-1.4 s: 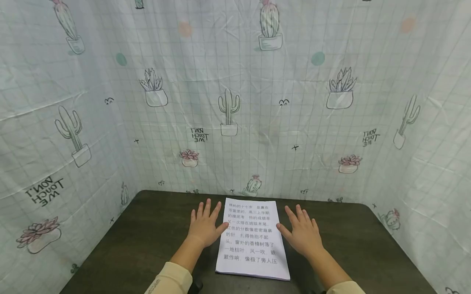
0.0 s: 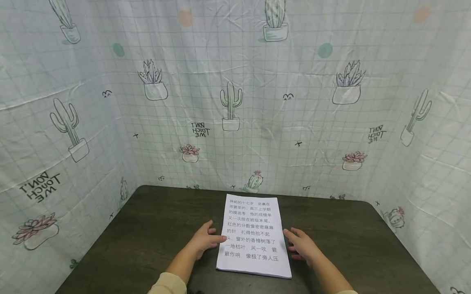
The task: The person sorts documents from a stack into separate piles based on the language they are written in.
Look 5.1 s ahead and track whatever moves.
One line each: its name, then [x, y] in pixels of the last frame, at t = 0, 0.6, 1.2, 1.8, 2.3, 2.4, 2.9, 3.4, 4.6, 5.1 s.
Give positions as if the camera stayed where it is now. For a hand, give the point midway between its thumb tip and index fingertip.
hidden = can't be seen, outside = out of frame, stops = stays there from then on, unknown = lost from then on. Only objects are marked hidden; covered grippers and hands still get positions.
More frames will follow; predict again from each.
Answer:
white sheet with Chinese text: [253, 233] [253, 233] [254, 232] [253, 230] [253, 223] [254, 219] [259, 218] [281, 215] [323, 224] [331, 229]
left hand: [227, 228] [231, 239] [232, 238] [231, 239] [231, 232] [231, 230] [234, 224] [254, 221] [296, 229] [306, 233]
right hand: [295, 227] [290, 243] [291, 244] [291, 241] [291, 235] [291, 232] [299, 226] [320, 226] unknown

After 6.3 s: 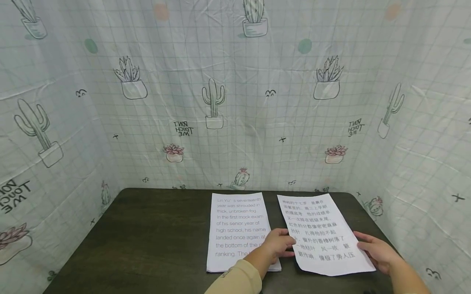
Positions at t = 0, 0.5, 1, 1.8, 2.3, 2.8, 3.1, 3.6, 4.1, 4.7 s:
left hand: [300, 235] [302, 238] [303, 235] [274, 220] [238, 209] [213, 210] [214, 220] [217, 229] [221, 236] [221, 234]
right hand: [362, 238] [363, 243] [365, 237] [339, 215] [314, 209] [292, 209] [285, 218] [281, 227] [278, 235] [278, 234]

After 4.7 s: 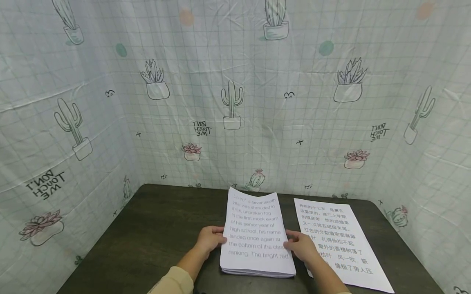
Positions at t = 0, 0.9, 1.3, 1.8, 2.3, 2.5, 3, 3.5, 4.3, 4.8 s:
white sheet with English text: [255, 231] [257, 227] [257, 220] [236, 214] [209, 214] [201, 215] [191, 215] [183, 217] [184, 223] [180, 225]
left hand: [234, 234] [235, 229] [234, 222] [212, 219] [185, 218] [178, 219] [167, 220] [160, 220] [156, 223] [154, 222]
right hand: [293, 238] [294, 236] [295, 231] [275, 223] [248, 224] [240, 224] [229, 224] [221, 224] [217, 229] [217, 229]

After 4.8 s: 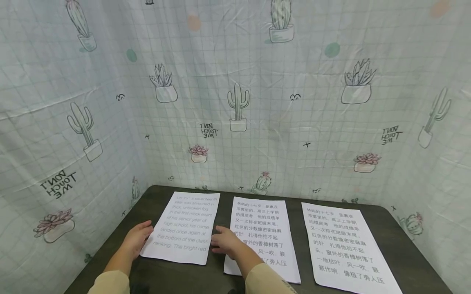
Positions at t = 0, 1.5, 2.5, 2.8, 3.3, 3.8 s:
left hand: [161, 223] [213, 223] [232, 228] [235, 232] [239, 238] [238, 237]
right hand: [222, 231] [259, 227] [307, 233] [305, 237] [300, 244] [300, 243]

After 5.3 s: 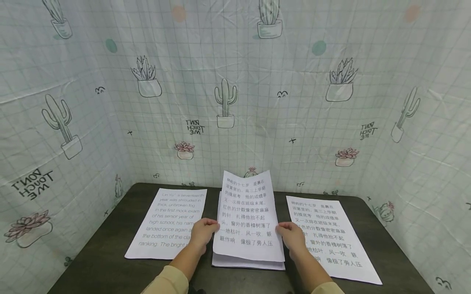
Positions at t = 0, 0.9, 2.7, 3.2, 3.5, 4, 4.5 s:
white sheet with Chinese text: [248, 216] [255, 201] [324, 213] [328, 222] [327, 230] [325, 236] [325, 235]
left hand: [227, 223] [230, 208] [296, 216] [302, 223] [305, 232] [309, 238] [309, 236]
right hand: [286, 226] [295, 210] unknown

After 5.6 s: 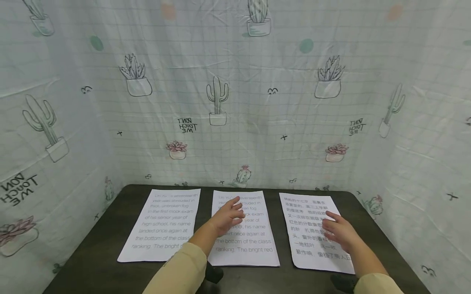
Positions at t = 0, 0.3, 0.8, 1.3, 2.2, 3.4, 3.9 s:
left hand: [250, 205] [234, 203] [215, 212] [215, 220] [221, 234] [220, 228] [219, 230]
right hand: [331, 214] [317, 210] [291, 213] [284, 218] [279, 234] stops

